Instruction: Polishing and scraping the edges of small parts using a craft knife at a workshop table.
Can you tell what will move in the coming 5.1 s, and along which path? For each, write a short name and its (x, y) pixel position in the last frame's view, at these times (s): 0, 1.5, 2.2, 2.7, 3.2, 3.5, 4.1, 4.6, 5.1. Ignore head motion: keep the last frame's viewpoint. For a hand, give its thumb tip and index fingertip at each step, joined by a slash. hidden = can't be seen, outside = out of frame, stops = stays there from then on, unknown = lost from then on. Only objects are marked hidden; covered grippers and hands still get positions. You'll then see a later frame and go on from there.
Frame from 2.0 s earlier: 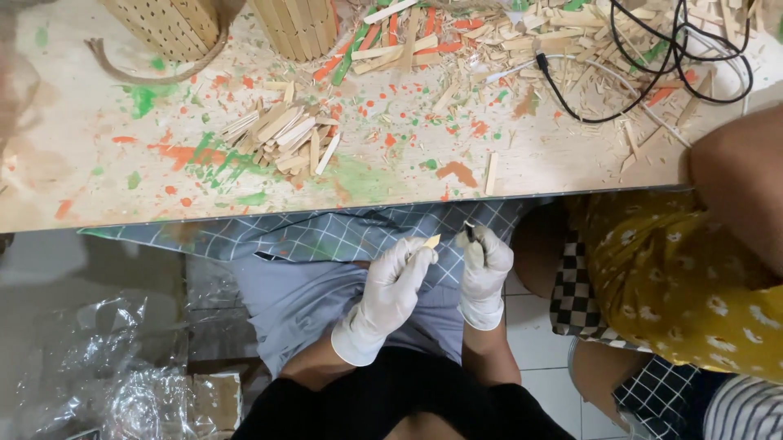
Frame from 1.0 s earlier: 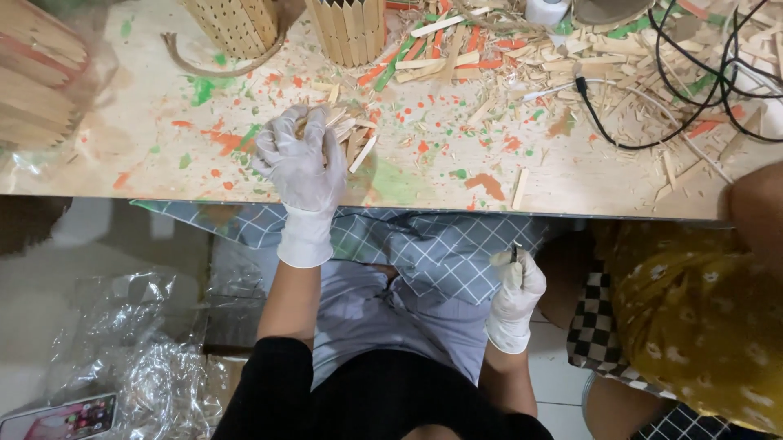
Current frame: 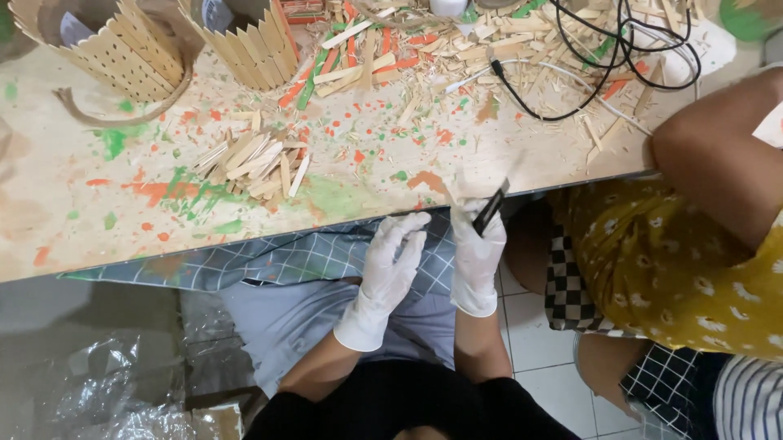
black craft knife: (492, 205) (461, 235) (440, 262) (449, 232) (445, 265) (446, 260) (441, 266) (466, 250) (440, 265)
short wooden stick piece: (460, 186) (410, 246) (403, 250) (450, 307) (399, 254) (412, 267) (405, 265) stops
left hand: (422, 233)/(427, 219) (403, 250)/(423, 266) (400, 254)/(406, 269) (449, 305)/(453, 322) (397, 260)/(407, 275) (407, 272)/(410, 291) (410, 265)/(393, 294) (407, 258)/(388, 288) (402, 258)/(390, 293)
right hand: (451, 205)/(462, 208) (457, 235)/(452, 240) (432, 263)/(435, 261) (442, 231)/(444, 238) (437, 264)/(438, 265) (440, 258)/(442, 261) (433, 268)/(439, 265) (464, 247)/(457, 254) (434, 272)/(440, 263)

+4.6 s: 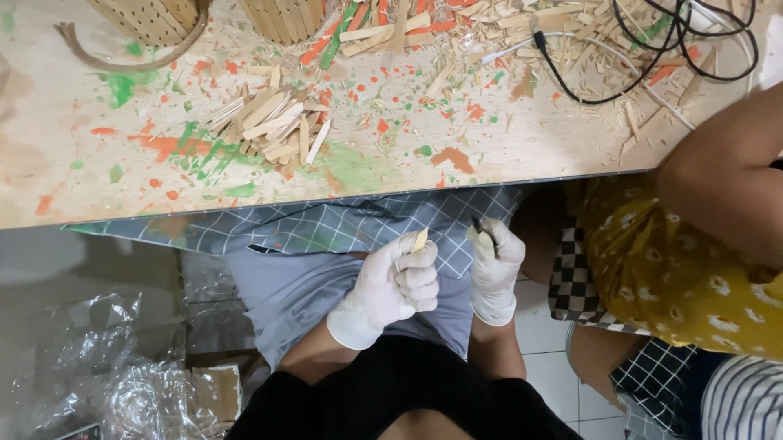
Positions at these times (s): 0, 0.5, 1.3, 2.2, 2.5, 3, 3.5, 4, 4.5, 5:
black craft knife: (483, 232) (454, 245) (508, 202) (513, 213) (519, 214) (515, 216) (513, 220) (507, 217) (512, 195) (502, 191)
wooden popsicle stick: hidden hidden hidden hidden hidden (399, 43) (386, 55) (384, 68) stops
wooden popsicle stick: hidden hidden hidden hidden hidden hidden hidden (387, 82) (371, 93) (371, 93)
left hand: (423, 235)/(401, 265) (417, 235)/(402, 270) (261, 121)/(260, 119) (360, 68)/(362, 33) (350, 55)/(357, 31) (355, 47)/(349, 58) (361, 81)/(351, 77) (362, 92)/(361, 100) (472, 159)/(462, 173) (459, 145)/(464, 141)
right hand: (482, 229)/(472, 236) (448, 252)/(455, 243) (509, 208)/(492, 224) (517, 223)/(497, 233) (523, 225)/(501, 231) (518, 225)/(500, 232) (514, 224)/(497, 234) (509, 222)/(493, 224) (517, 220)/(522, 190) (504, 222)/(509, 190)

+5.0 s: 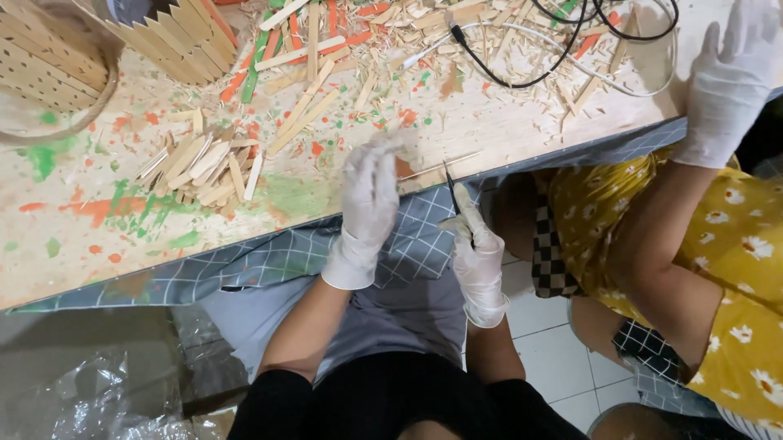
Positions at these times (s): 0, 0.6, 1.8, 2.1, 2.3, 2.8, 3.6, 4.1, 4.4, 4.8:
black craft knife: (453, 193) (450, 190) (450, 176) (448, 176) (449, 176) (592, 208) (509, 208) (502, 203) (501, 205) (480, 234)
wooden popsicle stick: (438, 166) (446, 162) (450, 157) (452, 159) (452, 158) (448, 167) (442, 230) (431, 228) (431, 225) (415, 220)
left hand: (394, 159)/(399, 153) (427, 162)/(416, 182) (432, 163)/(433, 171) (428, 169)/(432, 170) (432, 167)/(439, 164) (431, 171)/(435, 174) (427, 233)/(420, 231) (421, 230)/(413, 227) (420, 230)/(413, 225) (406, 221)/(403, 224)
right hand: (461, 223)/(458, 191) (459, 222)/(456, 190) (464, 232)/(454, 191) (462, 233)/(454, 191) (460, 231)/(453, 187) (518, 236)/(531, 198) (467, 218)/(474, 202) (459, 216)/(466, 207) (459, 216)/(467, 208) (435, 230)/(448, 240)

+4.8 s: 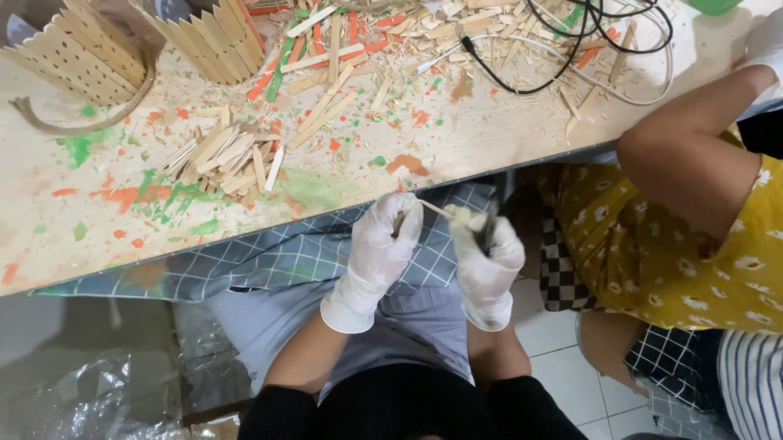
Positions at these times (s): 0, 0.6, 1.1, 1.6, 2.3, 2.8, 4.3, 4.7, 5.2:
black craft knife: (491, 222) (451, 220) (473, 199) (457, 230) (440, 229) (419, 254) stops
wooden popsicle stick: (428, 205) (401, 280) (390, 228) (401, 227) (409, 257) (374, 239) (386, 258) (375, 249) (383, 245)
short wooden stick piece: hidden (426, 265) (459, 160) (448, 161) stops
left hand: (419, 209)/(416, 211) (423, 276)/(418, 277) (385, 236)/(400, 231) (399, 238)/(407, 255) (404, 267)/(414, 278) (373, 246)/(378, 263) (379, 265)/(380, 294) (372, 252)/(381, 267) (377, 257)/(396, 265)
right hand: (446, 220)/(459, 228) (427, 250)/(424, 249) (456, 184)/(461, 181) (451, 230)/(443, 219) (434, 225)/(432, 239) (411, 255)/(419, 258) (412, 258)/(420, 258) (418, 257)/(427, 253) (408, 255)/(421, 256)

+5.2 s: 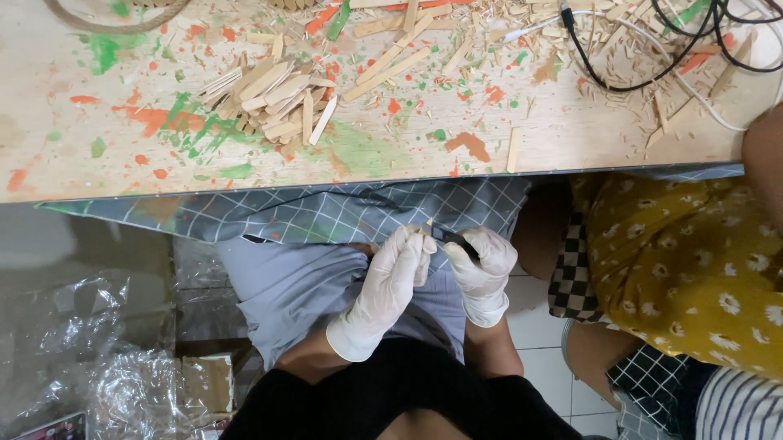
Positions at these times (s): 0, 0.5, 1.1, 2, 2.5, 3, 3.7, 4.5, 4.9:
black craft knife: (458, 242) (452, 245) (482, 239) (538, 238) (534, 232) (524, 231) (483, 237) (486, 210) (473, 248)
wooden popsicle stick: (426, 227) (418, 226) (245, 75) hidden hidden hidden hidden hidden hidden
short wooden stick piece: (513, 149) (513, 149) hidden hidden hidden (509, 175) (463, 217) (496, 297) (428, 222)
left hand: (417, 238)/(435, 251) (417, 232)/(426, 228) (291, 85)/(272, 76) (513, 141)/(495, 142) (513, 127)/(502, 142) (497, 181)/(503, 189) (459, 229)/(471, 242) (478, 292)/(480, 307) (420, 223)/(445, 238)
right hand: (443, 240)/(456, 243) (440, 245)/(449, 250) (482, 242)/(478, 245) (544, 246)/(512, 249) (538, 238)/(507, 241) (525, 231)/(508, 236) (479, 240)/(481, 240) (483, 219)/(478, 227) (470, 251)/(467, 251)

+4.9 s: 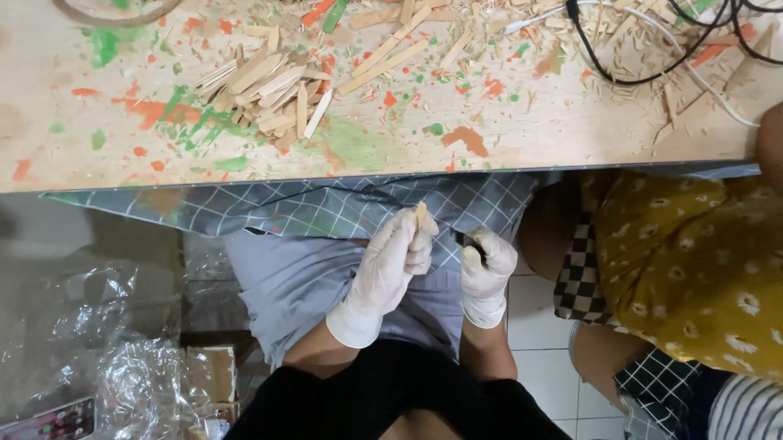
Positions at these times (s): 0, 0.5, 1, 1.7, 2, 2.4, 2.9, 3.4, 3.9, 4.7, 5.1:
black craft knife: (470, 243) (462, 242) (468, 248) (452, 240) (461, 214) (452, 241) (453, 243) (472, 220) (453, 240) (490, 185) (492, 206)
short wooden stick piece: (421, 215) (430, 227) (439, 231) (420, 224) (454, 253) (421, 226) (424, 232) (424, 224) (419, 218) (418, 225) (361, 178)
left hand: (413, 216)/(438, 231) (425, 225)/(435, 241) (431, 236)/(435, 256) (414, 233)/(422, 251) (443, 261)/(449, 272) (412, 240)/(420, 256) (416, 235)/(414, 258) (418, 233)/(432, 247) (408, 221)/(425, 234) (402, 228)/(418, 227) (354, 184)/(363, 190)
right hand: (465, 246)/(464, 246) (456, 246)/(462, 243) (460, 252)/(465, 248) (447, 244)/(448, 242) (457, 216)/(457, 225) (445, 244)/(446, 242) (449, 246)/(442, 242) (469, 220)/(458, 229) (447, 244)/(450, 243) (480, 208)/(470, 225) (491, 214)/(476, 229)

